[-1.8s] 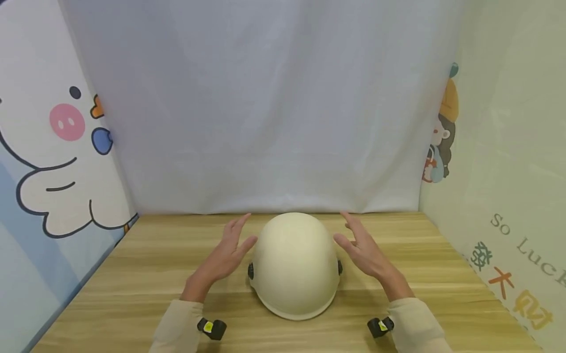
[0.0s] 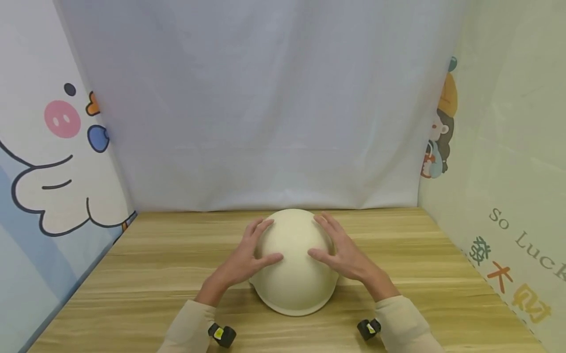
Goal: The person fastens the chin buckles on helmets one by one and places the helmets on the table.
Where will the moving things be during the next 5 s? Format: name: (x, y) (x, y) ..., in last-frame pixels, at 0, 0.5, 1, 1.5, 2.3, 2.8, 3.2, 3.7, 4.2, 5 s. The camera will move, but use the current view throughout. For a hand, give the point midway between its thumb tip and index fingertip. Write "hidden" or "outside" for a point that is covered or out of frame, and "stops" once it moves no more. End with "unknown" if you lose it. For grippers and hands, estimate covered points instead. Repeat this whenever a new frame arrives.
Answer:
left hand: (275, 234) (276, 235) (274, 234) (266, 229) (265, 229) (262, 230) (265, 230) (265, 230) stops

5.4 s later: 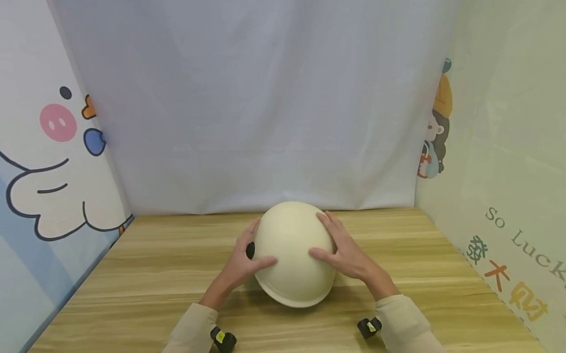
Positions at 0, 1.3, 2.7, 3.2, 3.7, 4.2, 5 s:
cream helmet: (294, 254) (295, 250) (299, 245) stops
right hand: (309, 228) (315, 221) stops

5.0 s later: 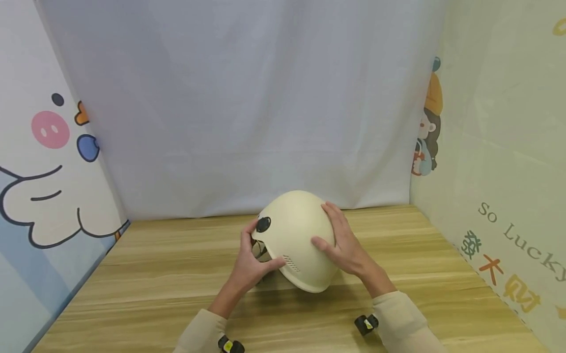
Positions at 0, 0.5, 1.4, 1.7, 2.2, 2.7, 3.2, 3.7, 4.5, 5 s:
left hand: (269, 234) (271, 235) (272, 233) (271, 234) (268, 232) (265, 229) (268, 233) (269, 231) (275, 232) (280, 236)

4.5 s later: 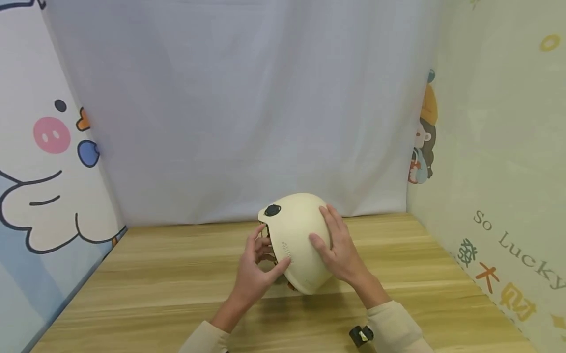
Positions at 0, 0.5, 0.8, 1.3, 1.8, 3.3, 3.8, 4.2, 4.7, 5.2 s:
left hand: (273, 237) (278, 241) (277, 241) (284, 244) (291, 252) (287, 249) (287, 247) (285, 247) (290, 249) (292, 251)

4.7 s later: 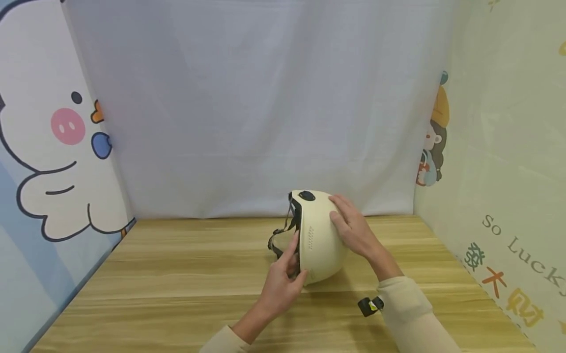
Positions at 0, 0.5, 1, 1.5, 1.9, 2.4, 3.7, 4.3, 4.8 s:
left hand: (299, 246) (301, 248) (302, 249) (304, 248) (306, 252) (308, 255) (309, 257) (291, 266) (292, 260)

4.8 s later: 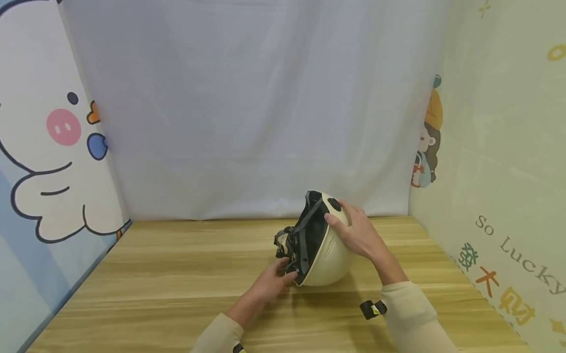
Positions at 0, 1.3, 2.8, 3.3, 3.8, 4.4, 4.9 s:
left hand: (289, 261) (278, 252) (266, 247) (270, 244) (278, 247) (280, 248) (279, 243)
right hand: (327, 205) (332, 204) (333, 206) (331, 207) (331, 207) (339, 210) (341, 219)

